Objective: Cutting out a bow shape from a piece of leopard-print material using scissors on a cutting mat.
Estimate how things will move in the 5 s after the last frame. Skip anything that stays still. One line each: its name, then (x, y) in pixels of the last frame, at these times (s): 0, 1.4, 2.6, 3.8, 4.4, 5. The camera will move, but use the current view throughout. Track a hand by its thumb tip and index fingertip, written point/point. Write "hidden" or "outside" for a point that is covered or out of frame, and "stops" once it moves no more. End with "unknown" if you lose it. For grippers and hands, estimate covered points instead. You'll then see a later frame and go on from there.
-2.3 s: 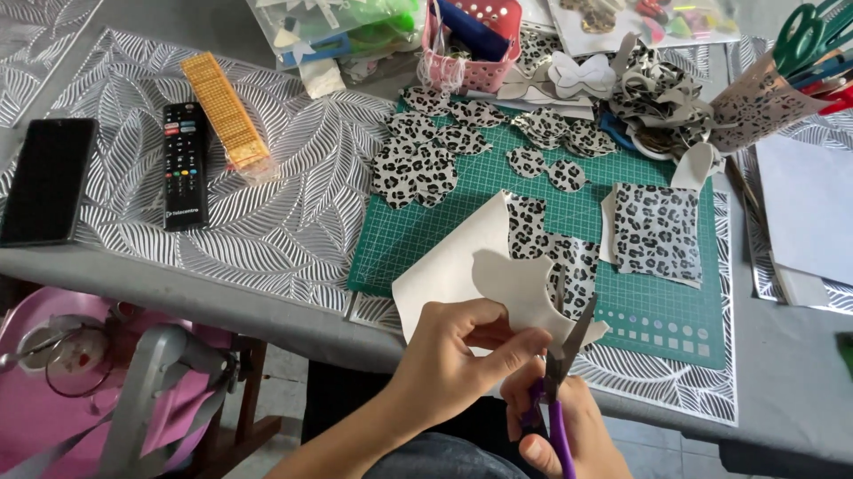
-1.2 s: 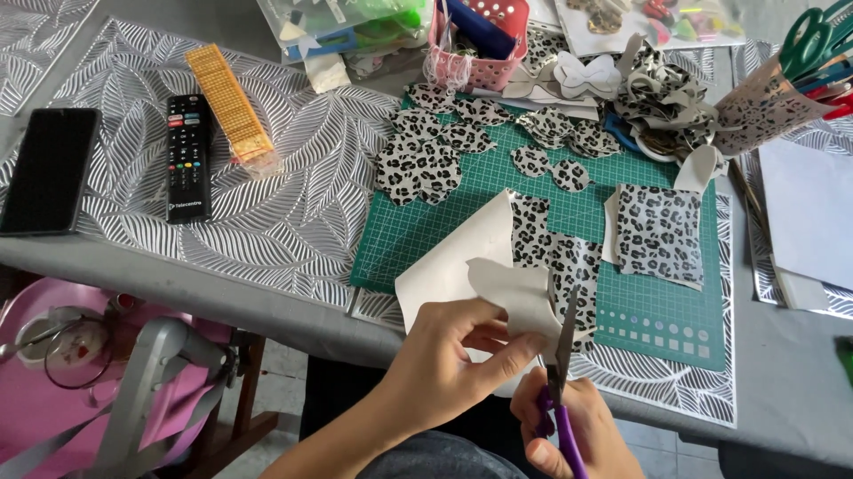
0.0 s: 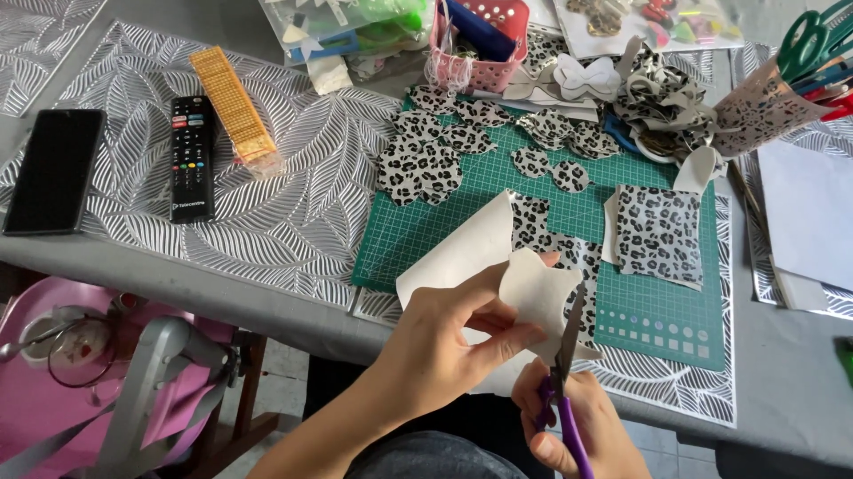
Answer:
purple-handled scissors: (558, 377) (559, 388) (546, 380) (554, 378) (549, 372) (544, 393)
leopard-print bow cutout: (537, 295) (548, 305) (558, 307) (553, 309) (547, 308) (541, 333)
left hand: (541, 340)/(549, 261) (537, 357)/(549, 255) (540, 352)/(528, 347) (532, 347)/(525, 357) (527, 332)/(525, 329) (535, 343)/(533, 344)
right hand: (534, 441)/(535, 426) (541, 454)/(534, 439) (518, 445)/(507, 411) (534, 448)/(550, 433) (523, 438)/(544, 426) (505, 431)/(503, 420)

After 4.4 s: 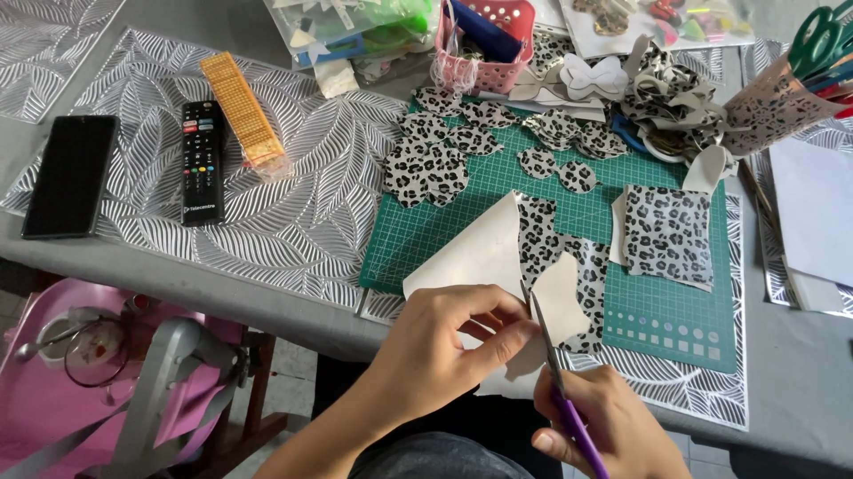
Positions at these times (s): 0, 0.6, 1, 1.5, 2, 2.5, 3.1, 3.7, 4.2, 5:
purple-handled scissors: (556, 373) (550, 394) (550, 394) (547, 393) (545, 382) (543, 378) (551, 383) stops
leopard-print bow cutout: (553, 309) (547, 334) (544, 333) (541, 333) (552, 345) (549, 343) (538, 345) (535, 348) (532, 347) (525, 343)
left hand: (533, 333)/(531, 329) (541, 343)/(539, 345) (540, 341)/(539, 344) (540, 321)/(538, 319) (541, 335)/(519, 347) (535, 333)/(525, 341) (533, 326)/(532, 332) (533, 332)/(540, 337) (538, 331)/(545, 337) (534, 336)/(538, 345)
right hand: (529, 439)/(551, 427) (511, 432)/(510, 421) (511, 428)/(517, 419) (514, 427)/(518, 415) (521, 432)/(506, 407) (518, 430)/(512, 408) (515, 435)/(523, 419) (522, 435)/(528, 430) (527, 440)/(526, 430) (529, 440)/(540, 428)

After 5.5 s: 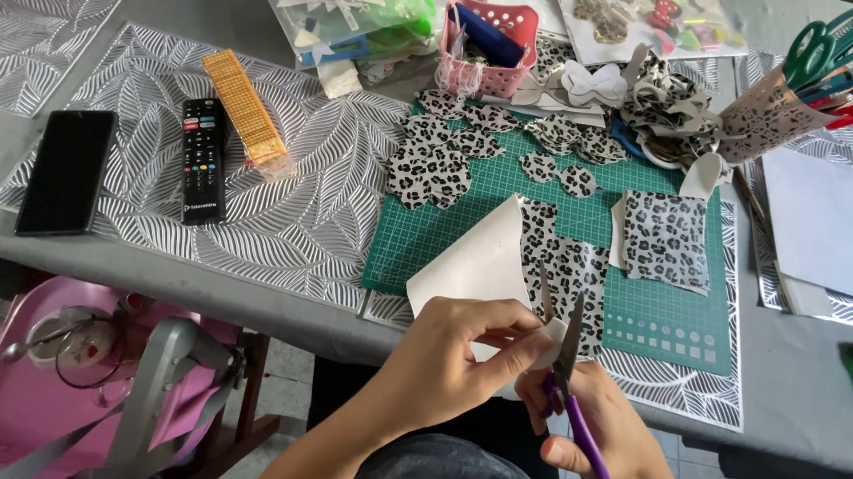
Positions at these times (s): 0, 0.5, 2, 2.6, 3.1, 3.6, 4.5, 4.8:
purple-handled scissors: (562, 382) (566, 380) (609, 289) (651, 246) (639, 193) (631, 242) (583, 211) (572, 194)
leopard-print bow cutout: (544, 346) (545, 349) (524, 252) (554, 244) (565, 172) (587, 162) (567, 170) (566, 169)
left hand: (553, 342)/(551, 354) (551, 349)/(554, 352) (518, 242)/(523, 248) (513, 237)/(513, 234) (538, 168)/(547, 159) (559, 167)/(548, 170) (542, 153)/(538, 159) (520, 162)/(525, 167)
right hand: (547, 447)/(537, 424) (545, 443)/(553, 431) (545, 315)/(573, 313) (584, 269)/(611, 271) (598, 203)/(606, 197) (621, 193)/(637, 207) (589, 195)/(592, 186) (592, 191)/(591, 185)

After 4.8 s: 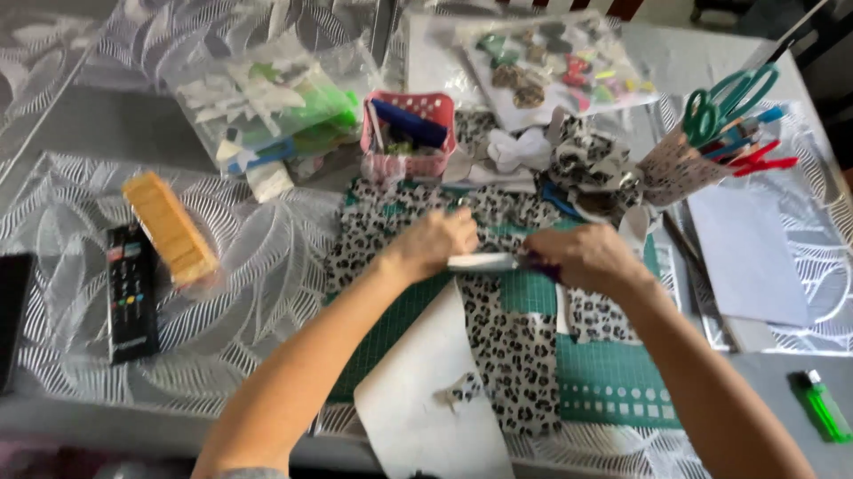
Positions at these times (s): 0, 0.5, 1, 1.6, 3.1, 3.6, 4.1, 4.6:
purple-handled scissors: (513, 262) (508, 397) (642, 134) (547, 445) (510, 478) (510, 478) (512, 477) outside
large leopard-print sheet with white backing: (453, 375) (453, 375) (453, 375) (457, 375) (462, 363) stops
small leopard-print scrap: (461, 390) (470, 388) (612, 173) hidden hidden hidden hidden hidden
left hand: (460, 234)/(465, 238) (358, 441)/(359, 433) outside/(408, 478) (410, 432)/(430, 461) (499, 439)/(471, 443) (498, 445)/(468, 456) (500, 447)/(466, 459) (507, 450)/(488, 444)
right hand: (532, 258)/(530, 251) (477, 403)/(484, 362) (611, 152)/(634, 157) outside/(525, 470) outside outside/(467, 455) outside outside

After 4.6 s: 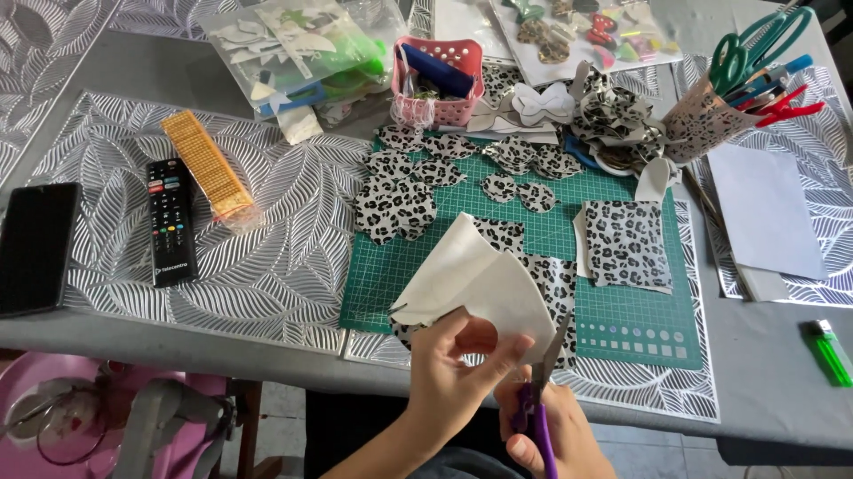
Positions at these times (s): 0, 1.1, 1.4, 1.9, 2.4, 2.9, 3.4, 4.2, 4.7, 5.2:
purple-handled scissors: (537, 389) (539, 393) (538, 396) (539, 395) (539, 397) (540, 399) (539, 403) (539, 404) (542, 403) (548, 407)
large leopard-print sheet with white backing: (482, 286) (476, 291) (478, 291) (480, 290) (482, 291) (484, 292) (485, 292) (493, 293) (497, 295) (500, 295)
left hand: (529, 347)/(509, 349) (519, 353)/(496, 361) (523, 352)/(502, 360) (520, 356)/(495, 364) (521, 360)/(493, 367) (524, 371)/(503, 370) (516, 365)/(489, 363) (517, 377)/(508, 364) (514, 386)/(491, 378) (516, 391)/(491, 387)
right hand: (509, 445)/(502, 422) (511, 451)/(514, 434) (513, 456)/(515, 439) (514, 453)/(518, 432) (519, 460)/(517, 441) (522, 459)/(527, 445) (523, 464)/(528, 449) (526, 463)/(531, 450) (541, 468)/(554, 454) (539, 471)/(562, 458)

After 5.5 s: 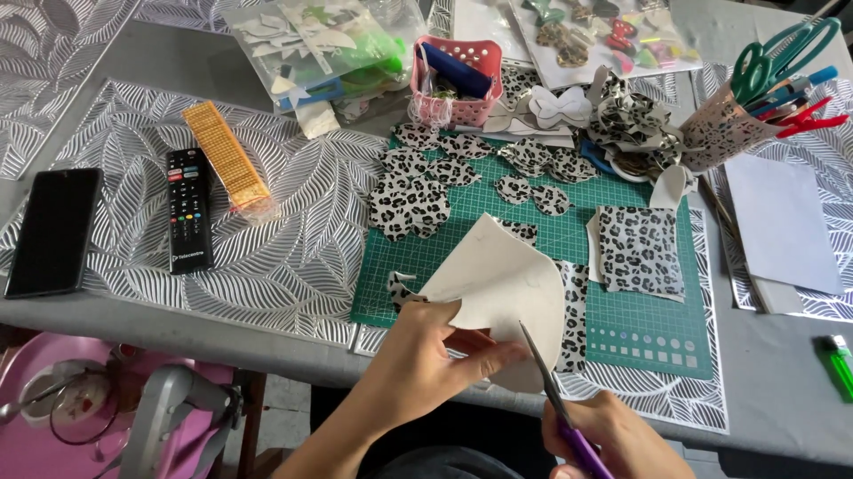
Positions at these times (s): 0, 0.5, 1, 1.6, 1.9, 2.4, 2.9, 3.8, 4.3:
large leopard-print sheet with white backing: (500, 293) (503, 300) (505, 302) (496, 307) (497, 311) stops
left hand: (519, 361)/(508, 326) (533, 378)/(505, 357) (537, 383)/(515, 351) (536, 360)/(495, 390) (535, 370)/(495, 407) (538, 362)/(516, 345) (543, 364)/(522, 337) (547, 368)/(518, 330) (536, 367)/(506, 344)
right hand: (547, 471)/(569, 460) (529, 460)/(519, 452) (525, 464)/(513, 440) (534, 453)/(519, 429) (537, 447)/(518, 417) (529, 456)/(532, 440) (539, 459)/(522, 443) (545, 463)/(531, 450) (543, 457)/(544, 451)

